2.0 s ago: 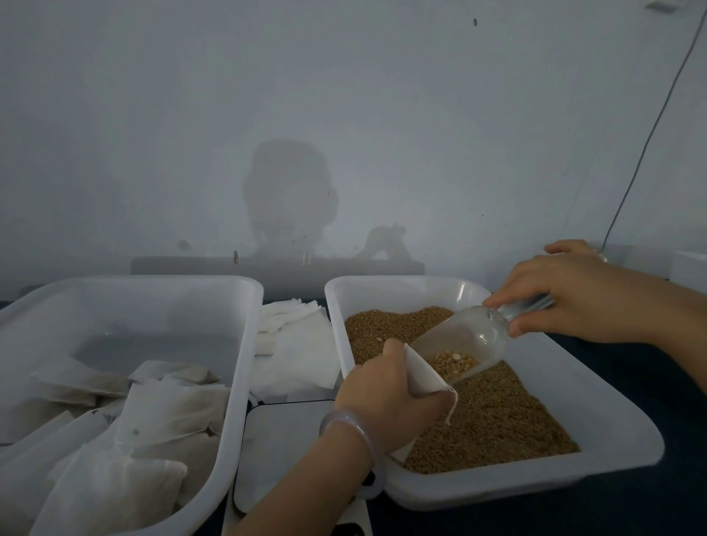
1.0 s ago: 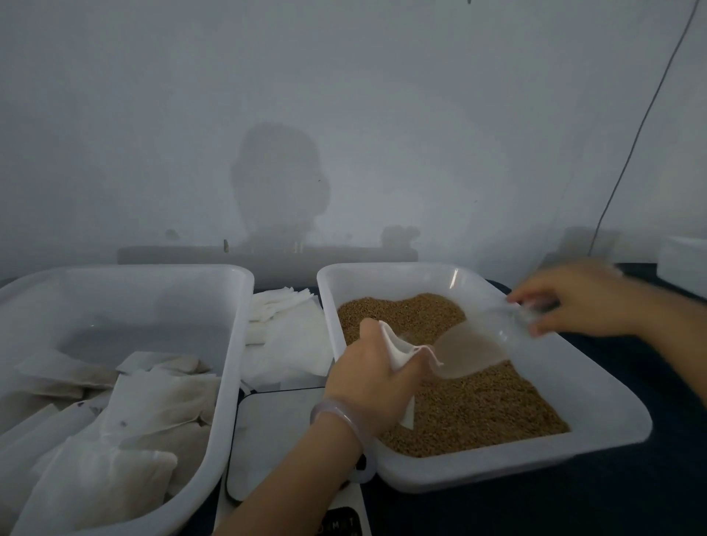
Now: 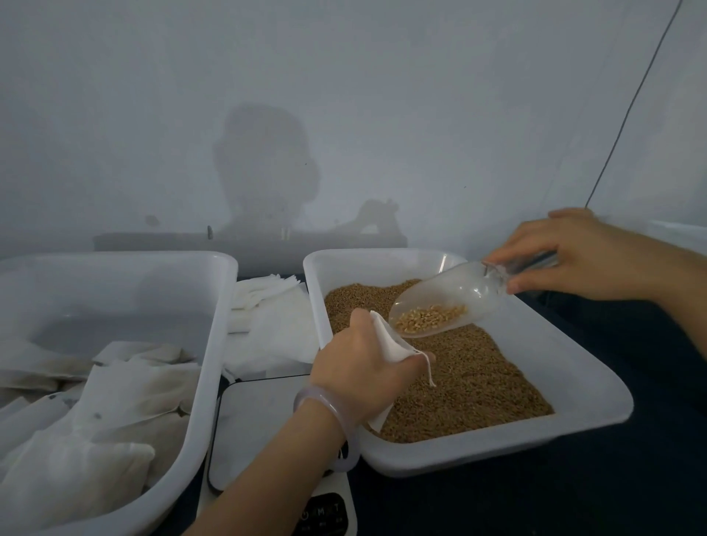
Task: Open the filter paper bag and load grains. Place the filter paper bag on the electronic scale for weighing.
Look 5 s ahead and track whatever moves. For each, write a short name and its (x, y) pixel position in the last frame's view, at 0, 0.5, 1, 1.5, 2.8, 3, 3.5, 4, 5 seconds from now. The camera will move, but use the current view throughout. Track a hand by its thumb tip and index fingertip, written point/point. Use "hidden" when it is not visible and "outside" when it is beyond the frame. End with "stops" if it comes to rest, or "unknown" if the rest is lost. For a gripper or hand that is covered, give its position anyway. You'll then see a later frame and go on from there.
clear plastic scoop: (464, 293) (454, 292) (462, 289) (427, 383) (444, 398) stops
white filter paper bag: (392, 356) (389, 355) (392, 358) (391, 376) (377, 321) (320, 323) (279, 374) (278, 385) (278, 387)
left hand: (431, 350)/(383, 331) (434, 348)/(383, 332) (433, 347)/(384, 339) (412, 332)/(383, 355) (380, 307)/(367, 320) (328, 306)/(314, 311) (282, 370)/(256, 374) (270, 393)/(250, 391) (285, 390)/(281, 370)
right hand: (508, 287)/(473, 263) (485, 284)/(457, 260) (493, 292)/(473, 267) (396, 423)/(389, 382) (377, 293)/(381, 307) (317, 309)/(336, 318) (271, 382)/(307, 381) (281, 383)/(312, 384) (275, 399)/(261, 346)

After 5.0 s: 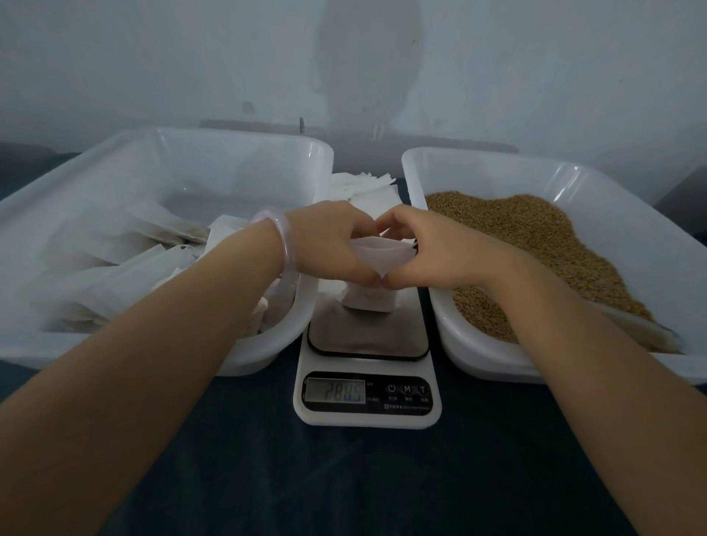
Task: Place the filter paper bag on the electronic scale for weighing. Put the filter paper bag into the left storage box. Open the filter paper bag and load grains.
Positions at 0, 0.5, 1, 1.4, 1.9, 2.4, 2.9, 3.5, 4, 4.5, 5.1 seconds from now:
white filter paper bag: (376, 274) (376, 275) (378, 266) (258, 132) (253, 205) (260, 208) stops
white filter paper bag: hidden hidden hidden hidden hidden hidden (364, 215) (368, 204) (427, 182) (406, 176) (402, 192)
left hand: (384, 277)/(379, 259) (386, 279)/(377, 263) (384, 271)/(368, 265) (258, 156)/(250, 177) (242, 212)/(243, 204) (225, 196)/(230, 173) (326, 203)/(341, 186) (323, 200)/(337, 180) (413, 209)/(432, 121) (396, 180)/(389, 181) (412, 210)/(399, 192)
right hand: (374, 282)/(363, 230) (377, 283)/(363, 236) (379, 261)/(387, 251) (390, 208)/(389, 199) (384, 224)/(380, 216) (384, 223)/(380, 218) (386, 247)/(393, 251) (373, 236)/(373, 233) (426, 178)/(417, 181) (446, 143)/(444, 132) (418, 191)/(408, 196)

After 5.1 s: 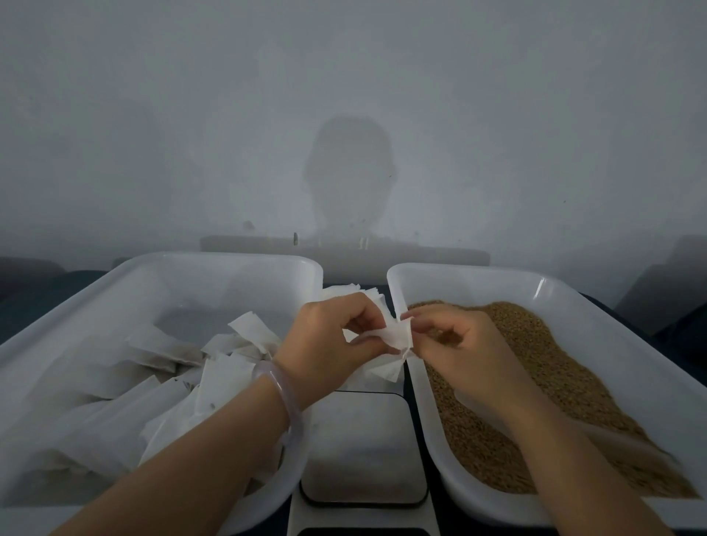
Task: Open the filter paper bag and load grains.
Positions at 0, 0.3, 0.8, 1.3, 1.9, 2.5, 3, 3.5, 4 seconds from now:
white filter paper bag: (387, 334) (395, 347) (390, 336) (385, 313) (390, 358) (385, 358) (391, 355) (394, 348) (398, 346)
left hand: (397, 345)/(384, 335) (392, 347)/(385, 335) (392, 363)/(388, 298) (339, 307)/(345, 284) (405, 399)/(406, 307) (401, 389)/(401, 309) (395, 380)/(389, 332) (370, 354)/(381, 328) (404, 403)/(413, 296)
right hand: (402, 328)/(393, 331) (394, 339)/(388, 336) (398, 356)/(387, 329) (409, 330)/(406, 295) (396, 356)/(380, 364) (385, 355)/(375, 352) (386, 344)/(385, 363) (382, 349)/(395, 362) (389, 345)/(391, 354)

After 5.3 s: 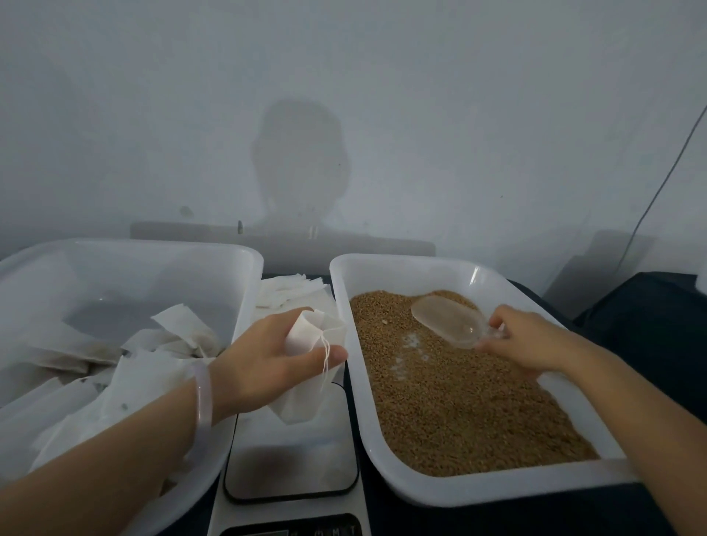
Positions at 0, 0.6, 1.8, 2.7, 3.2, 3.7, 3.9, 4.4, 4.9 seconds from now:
clear plastic scoop: (464, 326) (477, 309) (405, 347) (460, 377) (456, 383) (469, 362) (483, 348) (505, 330) (490, 344)
white filter paper bag: (309, 367) (310, 366) (311, 362) (309, 338) (392, 322) (409, 341) (406, 351) (408, 361) (410, 371)
left hand: (344, 350)/(337, 341) (342, 348)/(335, 344) (341, 345)/(333, 341) (356, 323)/(343, 306) (412, 303)/(397, 294) (446, 349)/(415, 326) (444, 359)/(414, 336) (436, 364)/(403, 350) (456, 381)/(414, 347)
right hand: (474, 343)/(486, 332) (484, 326)/(487, 323) (425, 368)/(413, 351) (500, 389)/(482, 369) (485, 396)/(477, 371) (493, 373)/(483, 352) (513, 363)/(501, 342) (553, 333)/(531, 307) (527, 336)/(506, 311)

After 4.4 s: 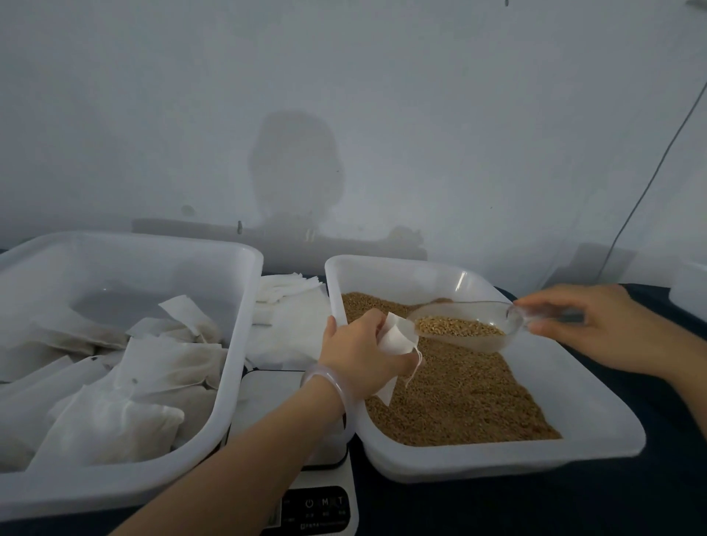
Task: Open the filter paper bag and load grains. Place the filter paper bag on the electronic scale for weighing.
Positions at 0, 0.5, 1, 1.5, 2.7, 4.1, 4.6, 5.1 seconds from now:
clear plastic scoop: (484, 325) (471, 336) (454, 324) (464, 326) (463, 361) hidden hidden (429, 385)
white filter paper bag: (395, 351) (398, 359) (396, 361) (395, 361) (391, 363) (297, 331) (315, 301) (424, 326)
left hand: (421, 354)/(392, 341) (439, 368)/(402, 339) (432, 372)/(393, 342) (425, 367)/(389, 346) (397, 331)/(387, 348) (292, 353)/(277, 345) (313, 303)/(307, 301) (296, 275)/(291, 286)
right hand: (525, 327)/(508, 304) (503, 329)/(485, 307) (475, 303)/(457, 281) (493, 319)/(474, 291) (487, 381)/(480, 364) (286, 335)/(291, 324) (311, 325)/(301, 309) (403, 341)/(417, 345)

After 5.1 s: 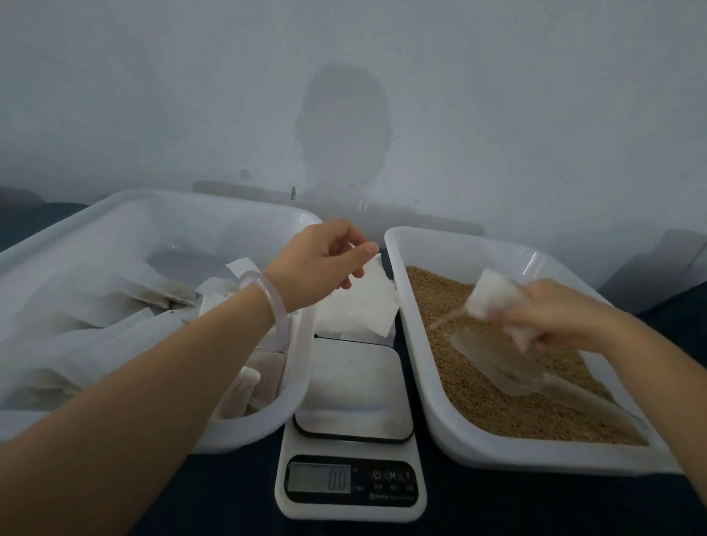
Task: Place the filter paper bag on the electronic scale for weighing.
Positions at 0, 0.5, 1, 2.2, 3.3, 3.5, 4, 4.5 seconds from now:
white filter paper bag: (500, 307) (503, 325) (422, 270) (361, 357) (363, 353) (364, 353) (345, 267) (272, 274)
left hand: (372, 243)/(365, 255) (377, 255)/(372, 265) (411, 270)/(404, 238) (367, 358)/(358, 353) (370, 355)/(366, 336) (371, 355)/(366, 337) (339, 268)/(322, 268) (258, 275)/(260, 271)
right hand: (476, 322)/(489, 327) (486, 339)/(485, 335) (394, 282)/(385, 255) (358, 368)/(363, 363) (357, 361)/(360, 340) (358, 361)/(362, 343) (377, 283)/(385, 276) (374, 296)/(379, 290)

